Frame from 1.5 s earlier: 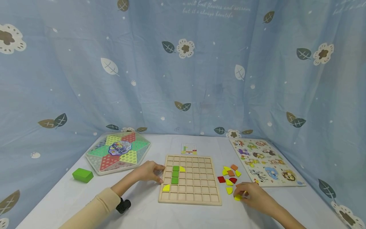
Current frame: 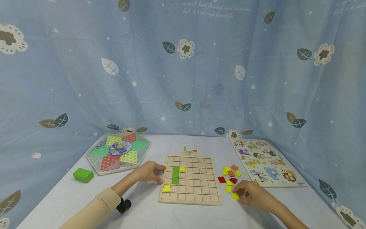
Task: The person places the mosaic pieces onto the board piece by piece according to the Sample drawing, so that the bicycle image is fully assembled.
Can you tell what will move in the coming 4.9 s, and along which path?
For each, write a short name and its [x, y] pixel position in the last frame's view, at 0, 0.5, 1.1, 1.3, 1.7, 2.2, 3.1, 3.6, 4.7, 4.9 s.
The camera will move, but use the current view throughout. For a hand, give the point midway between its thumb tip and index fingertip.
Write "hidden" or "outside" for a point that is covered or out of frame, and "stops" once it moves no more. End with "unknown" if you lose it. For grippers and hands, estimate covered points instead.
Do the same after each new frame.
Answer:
yellow quarter-circle mosaic piece: [236, 197] [228, 192] [191, 189] [183, 189] [175, 188] stops
right hand: [235, 201] [228, 196] [189, 191] [181, 191] [173, 191] [172, 191] [190, 181] [218, 164] [226, 170] [225, 170]

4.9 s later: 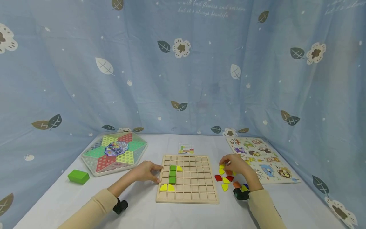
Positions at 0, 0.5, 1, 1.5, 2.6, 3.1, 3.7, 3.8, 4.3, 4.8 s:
yellow quarter-circle mosaic piece: [222, 167] [221, 164] [211, 165] [194, 174] [163, 195] stops
right hand: [222, 168] [220, 166] [211, 166] [193, 176] [160, 198] [159, 199] [160, 199] [161, 198] [181, 195] [207, 179]

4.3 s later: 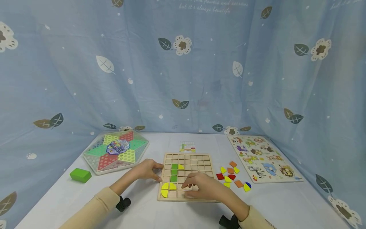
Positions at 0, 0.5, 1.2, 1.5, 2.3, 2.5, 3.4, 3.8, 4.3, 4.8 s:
yellow quarter-circle mosaic piece: [228, 179] [228, 179] [228, 179] [227, 179] [227, 179] [227, 179] [228, 181] [226, 180] [222, 180] [203, 183]
right hand: [182, 194] [208, 178] [227, 180] [227, 181] [224, 181] [226, 182] [227, 183] [226, 184] [221, 183] [200, 186]

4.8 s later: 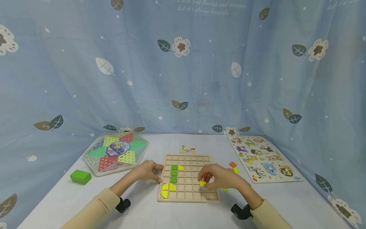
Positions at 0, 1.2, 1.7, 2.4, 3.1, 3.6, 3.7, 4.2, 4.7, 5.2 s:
yellow quarter-circle mosaic piece: [202, 183] [173, 194] stops
orange square mosaic piece: [238, 185] [238, 185] [238, 185] [238, 185] [238, 185] [238, 185] [238, 185] [237, 184] [226, 181] [211, 180]
right hand: [200, 186] [171, 196] [172, 197] [172, 193] [212, 185] [235, 188] [236, 188] [236, 188] [224, 186] [209, 185]

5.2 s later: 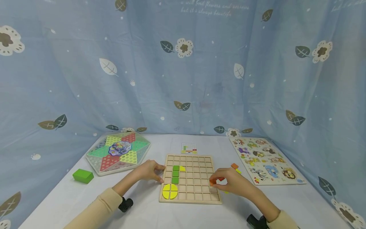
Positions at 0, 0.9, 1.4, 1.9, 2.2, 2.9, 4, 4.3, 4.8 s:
orange square mosaic piece: [213, 181] [185, 184] [183, 186] stops
orange square mosaic piece: [234, 166] [234, 166] [234, 166] [234, 166] [234, 166] hidden [235, 165] [233, 163] [224, 160]
right hand: [210, 186] [180, 189] [179, 191] [180, 190] [187, 184] [224, 164] [231, 168] [231, 165] [222, 162]

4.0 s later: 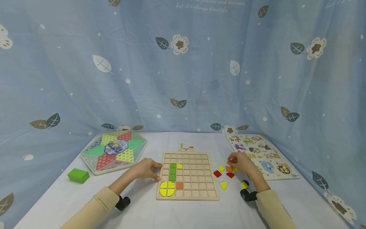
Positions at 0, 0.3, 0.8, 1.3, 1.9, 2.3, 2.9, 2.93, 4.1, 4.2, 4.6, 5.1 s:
orange square mosaic piece: [231, 162] [229, 160] [221, 157] [201, 167] [190, 182] [188, 184] stops
right hand: [228, 164] [228, 162] [219, 159] [199, 170] [188, 184] [186, 187] [188, 187] [188, 187] [217, 164] [220, 164] [225, 167] [228, 171]

